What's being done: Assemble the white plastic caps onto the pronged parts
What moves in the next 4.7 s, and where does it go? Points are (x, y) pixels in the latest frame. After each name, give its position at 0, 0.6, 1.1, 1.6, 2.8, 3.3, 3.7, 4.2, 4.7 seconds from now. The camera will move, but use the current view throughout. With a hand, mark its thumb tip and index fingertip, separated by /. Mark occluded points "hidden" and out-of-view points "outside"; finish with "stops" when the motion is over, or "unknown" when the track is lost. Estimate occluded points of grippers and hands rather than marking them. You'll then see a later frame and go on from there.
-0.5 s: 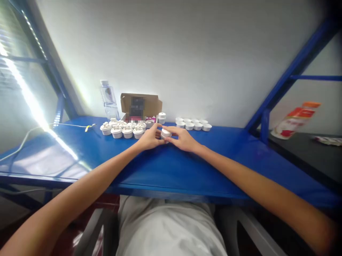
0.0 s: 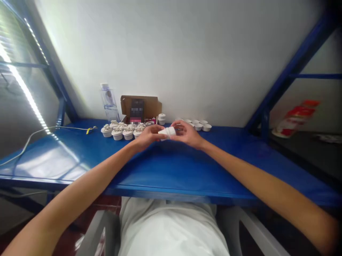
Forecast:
white plastic cap: (172, 132) (172, 134) (174, 132) (174, 132) (162, 120) stops
white pronged part: (164, 134) (164, 134) (166, 132) (166, 131) (162, 125) stops
white plastic cap: (180, 125) (180, 125) hidden hidden (179, 128) (176, 136) (172, 126) (169, 134) (169, 133)
white pronged part: (137, 134) (137, 134) (137, 134) (137, 134) (146, 137) (158, 138) (164, 140) (161, 131) (162, 133)
left hand: (168, 137)/(166, 133) (168, 141)/(168, 130) (167, 130)/(165, 127) (170, 136)/(167, 125) (149, 138)/(151, 132) (161, 147)/(162, 136) (168, 149)/(166, 133) (165, 137)/(161, 128) (167, 139)/(162, 131)
right hand: (170, 139)/(172, 128) (170, 128)/(171, 135) (173, 125)/(174, 133) (173, 126)/(173, 134) (179, 127)/(176, 125) (179, 133)/(175, 133) (171, 132)/(170, 125) (168, 140)/(170, 131) (168, 134)/(169, 132)

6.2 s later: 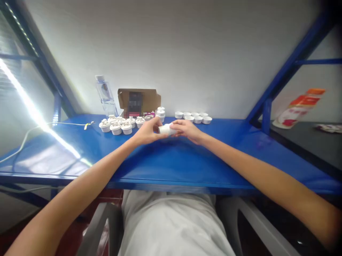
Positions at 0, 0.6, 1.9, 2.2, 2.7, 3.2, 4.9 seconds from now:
white plastic cap: (172, 129) (169, 111) (170, 108) stops
white pronged part: (166, 120) (168, 117) (170, 114) stops
white plastic cap: (179, 114) hidden (173, 119) (168, 125) (168, 124) (169, 126) (176, 120)
white pronged part: (140, 122) (140, 122) (161, 130) (161, 127) (159, 124) (160, 126) (173, 126)
right hand: (170, 127)/(170, 127) (170, 113)/(169, 110) (169, 126)/(170, 116) (166, 131)/(163, 120) (166, 131)/(167, 120) (166, 128)/(168, 125) (174, 122)/(173, 118)

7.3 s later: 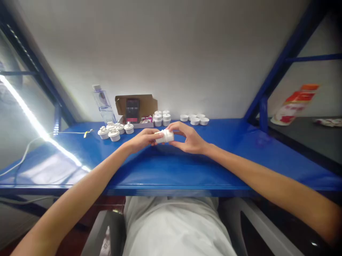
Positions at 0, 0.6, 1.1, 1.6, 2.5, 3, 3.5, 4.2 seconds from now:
white plastic cap: (169, 135) (169, 132) (178, 128) (174, 114) stops
white pronged part: (160, 137) (161, 133) (178, 134) (174, 120) stops
white plastic cap: (184, 118) (184, 118) hidden hidden (177, 134) (165, 133) (169, 135) (169, 134)
white pronged part: (129, 128) (129, 128) (129, 128) (138, 132) (155, 139) (163, 143) (160, 136) (159, 134)
left hand: (165, 135)/(165, 140) (168, 136)/(165, 135) (167, 140)/(163, 138) (146, 130)/(145, 126) (160, 144)/(162, 132) (167, 151)/(167, 134) (165, 136)/(162, 134) (163, 127)/(164, 137)
right hand: (170, 144)/(169, 134) (170, 134)/(170, 127) (177, 128)/(174, 125) (175, 115)/(175, 112) (185, 136)/(175, 127) (167, 140)/(162, 130) (170, 142)/(169, 131) (171, 143)/(167, 138)

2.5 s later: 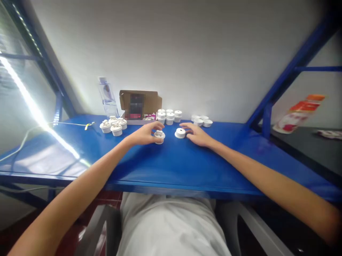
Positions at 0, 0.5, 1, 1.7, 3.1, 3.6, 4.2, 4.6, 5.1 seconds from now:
white plastic cap: (180, 133) (171, 131) (175, 133) (176, 132) (179, 132) (179, 132) (179, 136) (178, 132) (179, 137)
white pronged part: (159, 137) (168, 141) (166, 133) (165, 132) (169, 133) (169, 132) (170, 133) (168, 132) (170, 135)
left hand: (163, 142)/(166, 130) (171, 149)/(171, 133) (170, 134)/(167, 132) (170, 124)/(169, 135) (172, 130)/(170, 131) (172, 129)/(169, 134) (175, 141)/(172, 130) (175, 137)/(170, 130) (176, 141)/(171, 133)
right hand: (188, 136)/(179, 127) (172, 138)/(168, 127) (175, 141)/(174, 129) (176, 141)/(172, 136) (174, 141)/(175, 131) (175, 142)/(176, 131) (177, 131)/(176, 134) (174, 138)/(175, 130) (175, 133)/(176, 136)

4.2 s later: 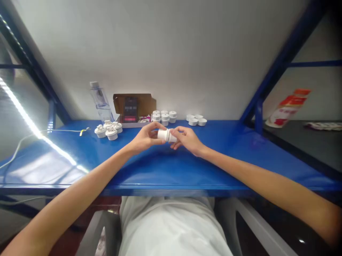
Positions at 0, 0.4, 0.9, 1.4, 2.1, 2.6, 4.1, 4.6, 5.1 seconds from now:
white plastic cap: (173, 137) (171, 134) (172, 138) (172, 137) (172, 135) (174, 122) (174, 117) stops
white pronged part: (163, 135) (161, 134) (164, 137) (165, 136) (164, 135) (173, 128) (173, 122) stops
white plastic cap: (193, 122) (193, 122) (193, 122) (193, 122) (193, 122) hidden (178, 134) (171, 129) (167, 134)
white pronged part: (111, 134) (111, 134) (111, 134) (111, 134) (111, 134) (111, 134) (147, 135) (157, 137) (158, 133)
left hand: (169, 142)/(165, 131) (168, 138)/(164, 131) (169, 142)/(165, 134) (168, 135)/(164, 133) (167, 134)/(162, 125) (157, 134)/(155, 133) (151, 142)/(152, 133) (162, 145)/(158, 132) (161, 129)/(160, 135)
right hand: (170, 132)/(170, 135) (168, 139)/(169, 132) (169, 134)/(171, 137) (171, 128)/(170, 136) (169, 132)/(170, 134) (173, 124)/(177, 120) (180, 129)/(178, 128) (169, 132)/(168, 126) (167, 142)/(163, 132)

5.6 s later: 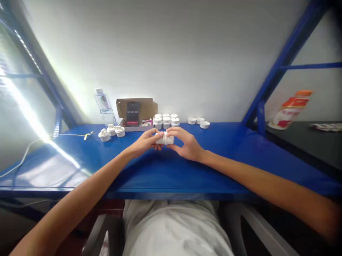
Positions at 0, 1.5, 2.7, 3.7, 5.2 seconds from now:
white plastic cap: (169, 139) (171, 135) (188, 123) (184, 117) (184, 117)
white pronged part: (160, 139) (163, 135) (187, 129) (183, 123) (183, 123)
white plastic cap: (192, 121) (192, 121) hidden (192, 122) (170, 140)
white pronged part: (120, 132) (120, 132) hidden (144, 138) (162, 139)
left hand: (164, 134)/(162, 138) (167, 136)/(163, 136) (136, 129)/(134, 126) (144, 136)/(145, 129) (166, 138)/(161, 139)
right hand: (167, 147)/(166, 137) (167, 142)/(168, 132) (187, 127)/(190, 123) (186, 130)/(188, 120) (168, 146)/(168, 138)

